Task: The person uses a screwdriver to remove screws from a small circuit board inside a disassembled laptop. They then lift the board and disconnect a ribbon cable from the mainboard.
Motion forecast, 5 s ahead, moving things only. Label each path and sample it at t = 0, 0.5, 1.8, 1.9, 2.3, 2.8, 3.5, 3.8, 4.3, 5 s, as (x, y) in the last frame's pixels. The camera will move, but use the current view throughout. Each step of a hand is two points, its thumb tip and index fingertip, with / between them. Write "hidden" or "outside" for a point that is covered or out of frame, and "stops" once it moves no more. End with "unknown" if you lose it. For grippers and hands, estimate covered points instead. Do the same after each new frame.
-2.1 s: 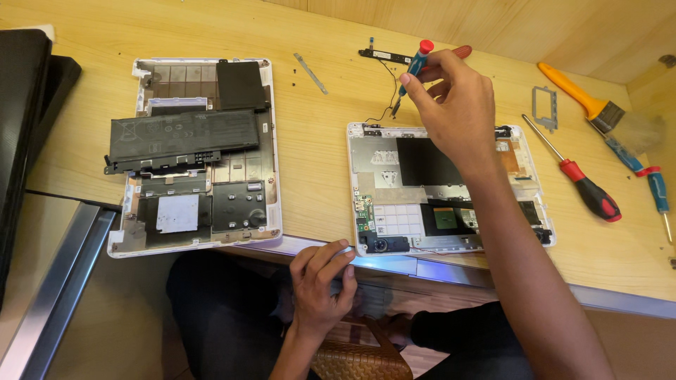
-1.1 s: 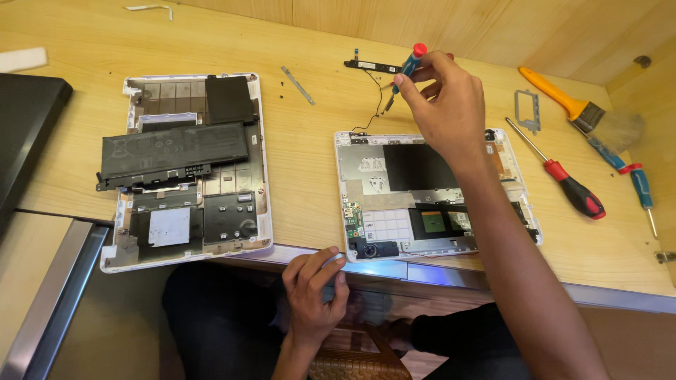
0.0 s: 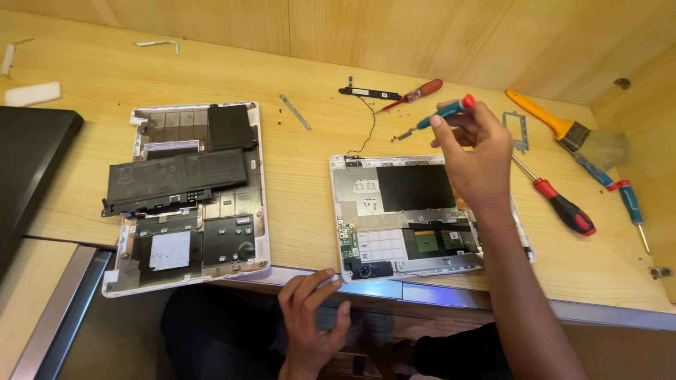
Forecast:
teal precision screwdriver with red cap: (435, 118) (551, 150) (448, 88) (469, 98) (555, 271) (536, 296) (531, 350) (533, 372) (515, 373) (515, 376)
left hand: (344, 300)/(337, 286) (372, 229)/(378, 218) (362, 218)/(371, 213) (364, 220)/(372, 212) (462, 297)/(461, 277) (454, 301)/(452, 293) (420, 306)/(433, 297) (413, 310)/(428, 306) (412, 309)/(425, 304) (415, 326)/(431, 317)
right hand: (434, 118)/(440, 114) (565, 147)/(564, 145) (445, 76)/(455, 83) (474, 78)/(481, 91) (576, 256)/(572, 260) (553, 286)/(549, 284) (547, 352)/(561, 344) outside/(560, 372) (545, 367)/(483, 340) (547, 371)/(487, 345)

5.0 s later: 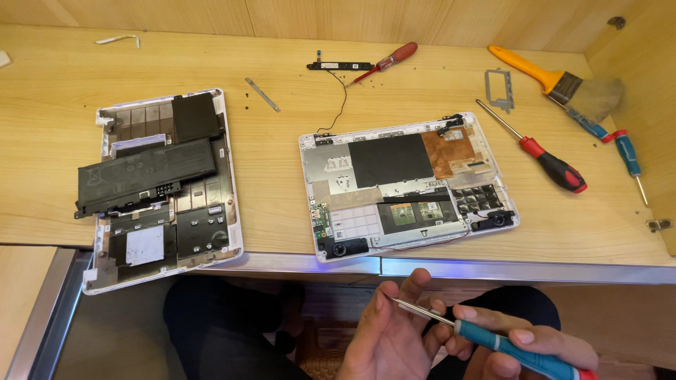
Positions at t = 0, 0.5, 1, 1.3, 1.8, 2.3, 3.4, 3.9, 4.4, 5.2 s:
teal precision screwdriver with red cap: (488, 339) (471, 334) (458, 322) (451, 281) (374, 191) (368, 186) (358, 189) (363, 183) (360, 183) (354, 185)
left hand: (382, 298)/(396, 287) (374, 286)/(392, 280) (370, 285)/(389, 272) (375, 273)/(382, 246) (312, 239)/(308, 211) (310, 229)/(306, 200) stops
right hand: (518, 331)/(461, 311) (493, 325)/(449, 312) (487, 337)/(466, 317) (455, 287)/(472, 275) (361, 189)/(373, 186) (358, 183)/(369, 181) (346, 189)/(355, 183) (353, 181)/(360, 176) (347, 180)/(355, 178) (343, 182)/(350, 179)

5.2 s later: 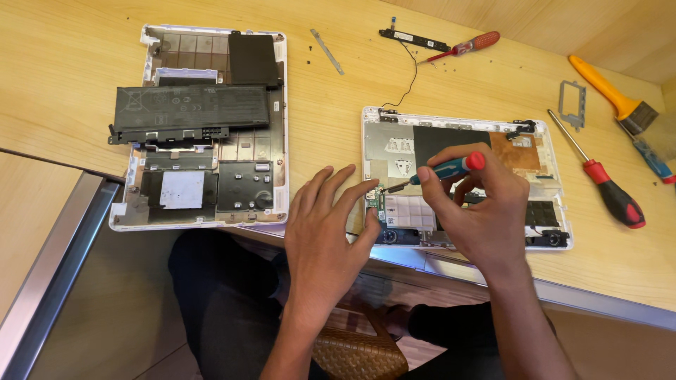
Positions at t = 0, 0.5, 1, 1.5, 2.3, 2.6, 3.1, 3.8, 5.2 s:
teal precision screwdriver with red cap: (437, 173) (432, 176) (434, 179) (439, 188) (468, 185) (464, 189) (473, 193) (467, 194) (459, 265)
left hand: (370, 210)/(375, 182) (370, 211)/(374, 183) (369, 211)/(374, 183) (371, 210)/(374, 180) (413, 199)/(419, 177) (409, 197)/(409, 189) (401, 195)/(395, 187) (384, 179)/(392, 179) (374, 218)/(379, 213)
right hand: (425, 167)/(434, 165) (419, 170)/(429, 172) (422, 173)/(429, 172) (427, 182)/(435, 179) (482, 175)/(479, 175) (472, 180)/(472, 179) (490, 184)/(488, 186) (478, 191)/(480, 191) (456, 272)/(466, 261)

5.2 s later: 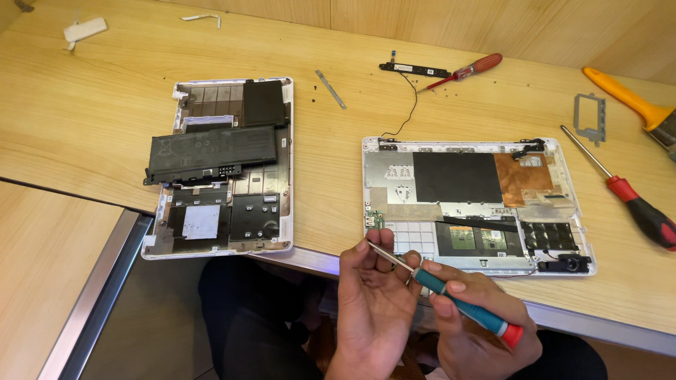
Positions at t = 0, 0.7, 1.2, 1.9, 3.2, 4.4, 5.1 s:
teal precision screwdriver with red cap: (444, 289) (453, 291) (453, 291) (492, 288) (417, 187) (410, 194) (405, 198)
left hand: (368, 242)/(374, 237) (369, 243)/(379, 235) (375, 245)/(387, 239) (396, 255)/(419, 240) (385, 256)/(377, 220) (364, 217)/(383, 185) (399, 198)/(417, 175)
right hand: (440, 296)/(452, 285) (458, 301)/(467, 292) (453, 299)/(462, 290) (493, 290)/(511, 284) (405, 184)/(413, 182) (388, 192)/(411, 194) (396, 200)/(395, 191)

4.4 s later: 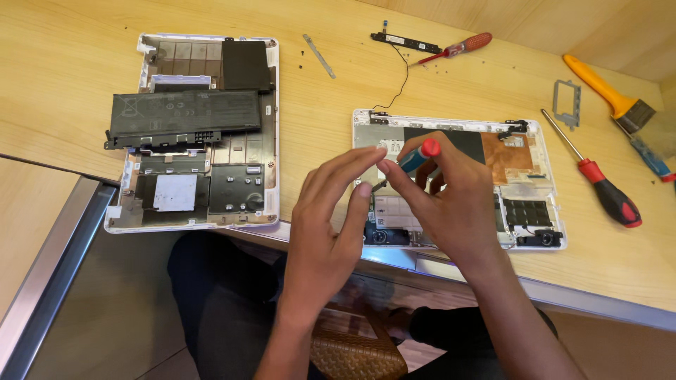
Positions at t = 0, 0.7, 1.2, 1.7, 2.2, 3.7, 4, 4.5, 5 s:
left hand: (365, 186)/(386, 153) (404, 165)/(427, 140) (403, 172)/(423, 145) (402, 170)/(421, 145) (408, 169)/(429, 146) (407, 163)/(429, 147) (409, 168)/(434, 151) (416, 176)/(438, 159) (373, 178)/(391, 149)
right hand: (385, 163)/(409, 166) (394, 170)/(396, 161) (396, 177)/(390, 165) (394, 180)/(385, 159) (396, 166)/(411, 164) (400, 177)/(387, 159) (399, 181)/(396, 169) (408, 177)/(414, 147) (427, 155)/(431, 147)

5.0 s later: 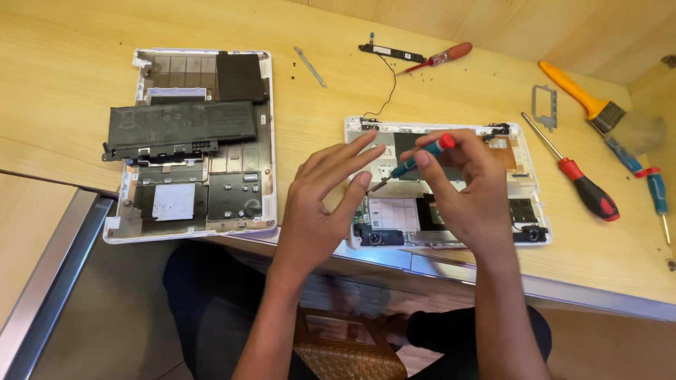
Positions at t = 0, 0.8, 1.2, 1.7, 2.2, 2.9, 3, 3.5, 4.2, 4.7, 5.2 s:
teal precision screwdriver with red cap: (412, 163) (405, 161) (408, 164) (411, 170) (398, 157) (401, 164) (407, 166) (406, 169) (423, 163) (422, 159) (422, 168)
left hand: (368, 177)/(384, 149) (362, 200)/(376, 184) (364, 202)/(376, 186) (365, 201)/(376, 189) (346, 150)/(371, 122) (410, 163)/(424, 143) (414, 167)/(431, 145) (364, 180)/(377, 163) (364, 183)/(372, 173) (369, 192)/(371, 187) (367, 192)/(370, 190)
right hand: (417, 154)/(421, 147) (384, 160)/(424, 165) (390, 164)/(414, 164) (394, 168)/(405, 166) (369, 163)/(388, 163) (381, 187)/(382, 164) (395, 180)/(396, 181) (398, 171)/(403, 159) (418, 157)/(433, 149) (423, 148)/(431, 145) (419, 169)/(417, 158)

